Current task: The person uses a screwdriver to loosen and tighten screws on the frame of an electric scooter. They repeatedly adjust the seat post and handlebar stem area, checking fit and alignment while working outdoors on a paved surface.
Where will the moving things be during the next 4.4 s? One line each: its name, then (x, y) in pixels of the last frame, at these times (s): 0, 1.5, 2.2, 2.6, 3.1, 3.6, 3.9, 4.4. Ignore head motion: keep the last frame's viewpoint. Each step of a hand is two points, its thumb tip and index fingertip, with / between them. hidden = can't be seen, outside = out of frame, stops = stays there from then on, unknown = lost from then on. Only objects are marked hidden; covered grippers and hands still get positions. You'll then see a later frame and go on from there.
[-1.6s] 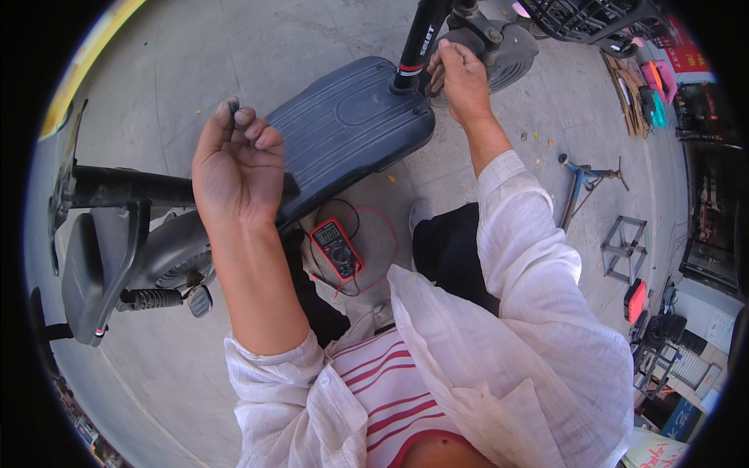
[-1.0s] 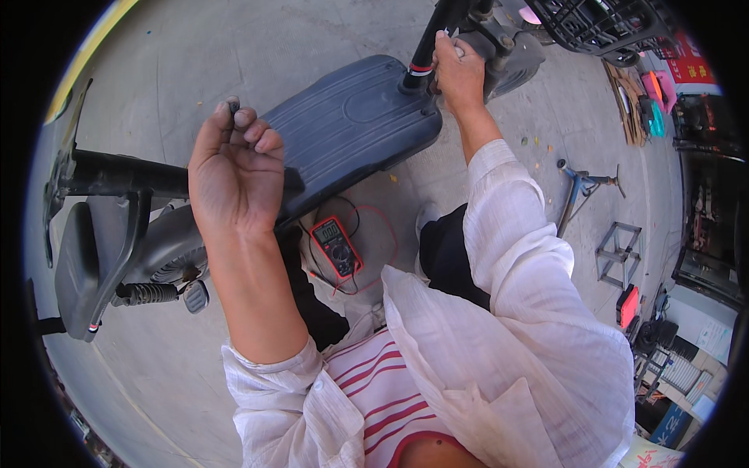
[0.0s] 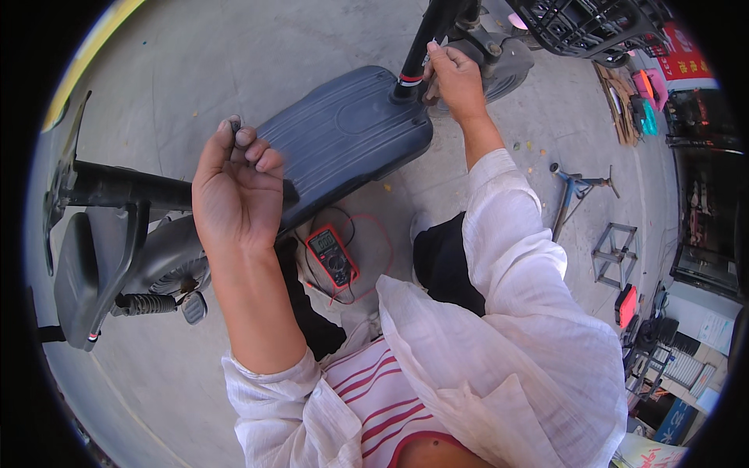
screwdriver with brown and beige handle: (431, 84) (433, 81) (429, 66) (452, 48) (345, 78) (342, 75) (335, 80) (303, 99)
small black screw: (235, 124) (238, 124) (231, 130) (226, 127) (222, 131) (222, 125) (216, 127) (189, 141)
small black screw: hidden hidden hidden hidden (244, 156) (244, 154) (236, 157) (210, 168)
left hand: (224, 125)/(237, 122) (227, 125)/(240, 121) (220, 130)/(232, 124) (212, 126)/(228, 123) (200, 130)/(218, 125) (202, 126)/(221, 123) (195, 129)/(214, 123) (167, 145)/(186, 133)
right hand: (433, 46)/(429, 68) (420, 83)/(432, 72) (416, 68)/(440, 64) (435, 42)/(452, 49) (464, 48)/(419, 45) (457, 49)/(418, 43) (451, 55)/(413, 45) (400, 69)/(372, 68)

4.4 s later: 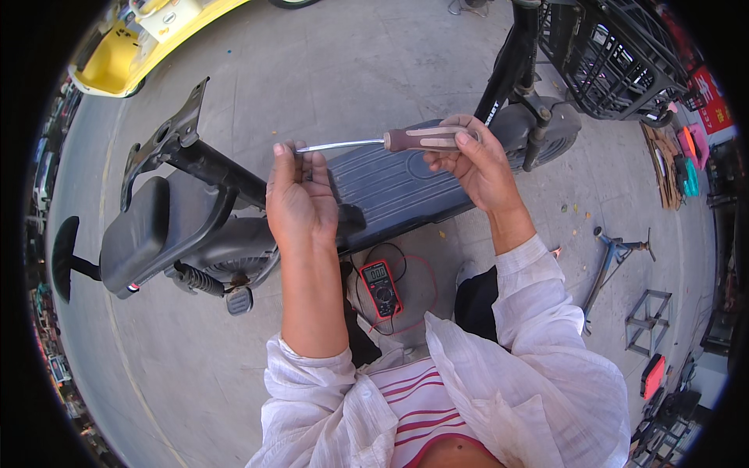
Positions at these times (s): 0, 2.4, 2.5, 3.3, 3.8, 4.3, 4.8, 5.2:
screwdriver with brown and beige handle: (391, 140) (458, 104) (459, 105) (453, 104) (459, 102) (457, 104) stops
small black screw: (308, 177) (335, 168) (337, 168) (339, 172) (351, 173) (348, 173) hidden hidden
left hand: (275, 148)/(292, 144) (301, 146)/(313, 142) (302, 146)/(314, 142) (304, 148)/(319, 145) (322, 147)/(338, 144) (320, 147)/(334, 144) (334, 151)/(336, 144) (336, 151)/(339, 144)
right hand: (467, 129)/(446, 125) (463, 92)/(463, 84) (463, 94)/(462, 86) (452, 92)/(460, 83) (452, 87)/(467, 78) stops

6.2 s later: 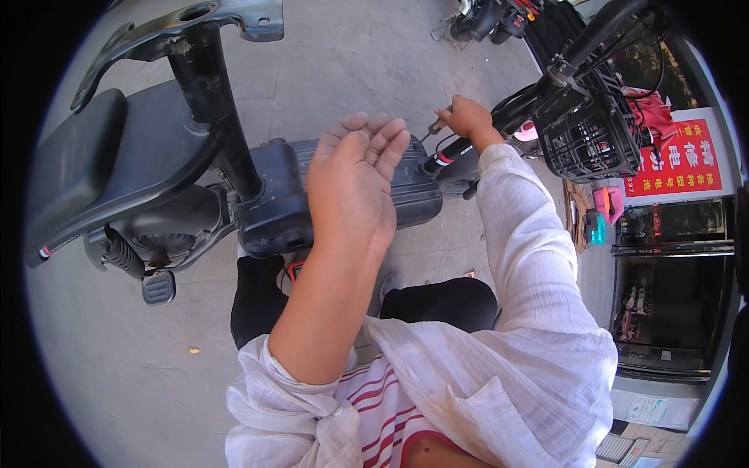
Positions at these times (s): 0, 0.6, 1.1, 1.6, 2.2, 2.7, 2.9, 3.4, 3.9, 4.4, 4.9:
right hand: (440, 113)/(454, 109) (439, 112)/(454, 110) (439, 112)/(451, 109) (437, 114)/(452, 111) (435, 114)/(448, 116) (434, 113)/(447, 116) (433, 108)/(444, 104) (437, 113)/(451, 107) (437, 113)/(449, 106) (436, 113)/(439, 102) (430, 109)/(438, 96)

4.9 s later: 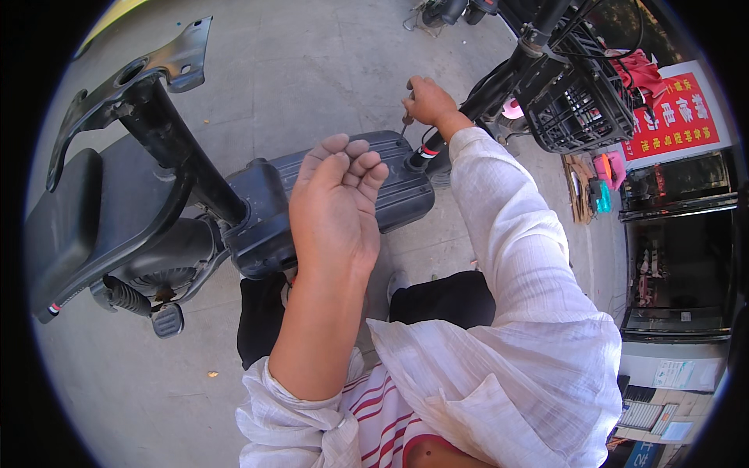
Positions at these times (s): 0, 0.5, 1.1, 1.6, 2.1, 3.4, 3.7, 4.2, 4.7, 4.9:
right hand: (406, 103)/(412, 88) (404, 96)/(411, 79) (407, 94)/(412, 78) (412, 83)/(423, 65) (534, 118)/(541, 94) (539, 112)/(550, 83) (537, 112)/(550, 85) (531, 115)/(547, 88) (527, 129)/(530, 113) (527, 137)/(528, 114)

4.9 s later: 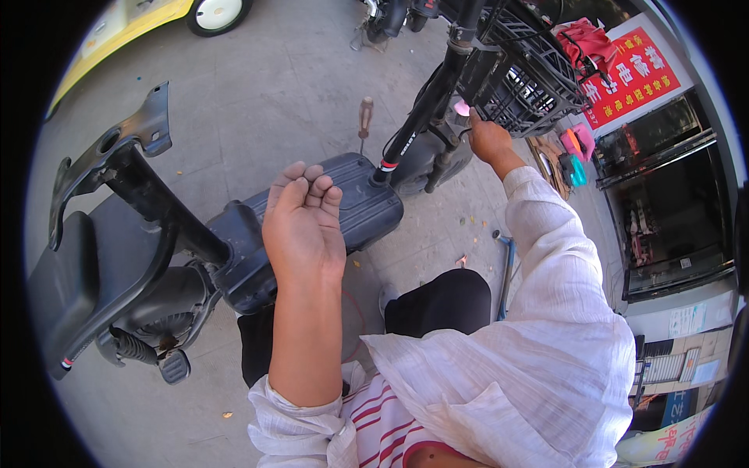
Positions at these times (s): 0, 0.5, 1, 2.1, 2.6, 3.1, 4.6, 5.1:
right hand: (478, 131)/(475, 109) (477, 129)/(474, 104) (476, 124)/(474, 101) (478, 124)/(474, 106) (478, 125)/(476, 99) (478, 120)/(478, 96) (474, 114)/(479, 93) (473, 109)/(486, 85)

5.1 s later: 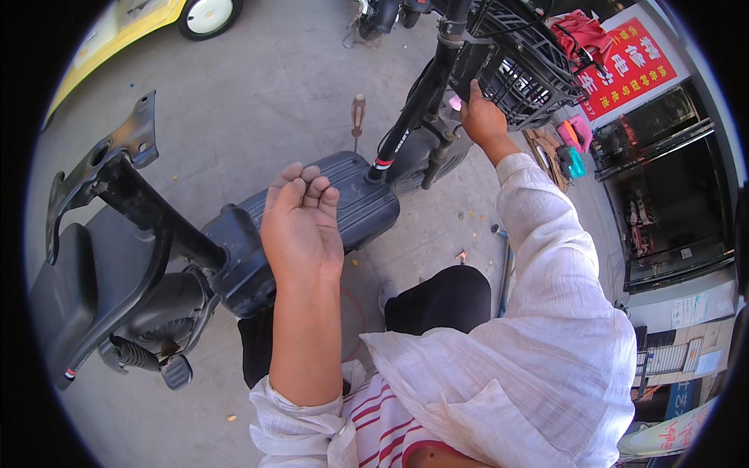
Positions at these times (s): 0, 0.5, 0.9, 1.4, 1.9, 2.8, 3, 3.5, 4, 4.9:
right hand: (466, 104)/(479, 78) (453, 109)/(467, 96) (475, 103)/(476, 78) (476, 100)/(477, 75) (476, 98)/(478, 74) (425, 98)/(434, 94) (366, 107)/(358, 88) (355, 114)/(356, 107) (356, 116)/(364, 109) (360, 121)/(368, 108)

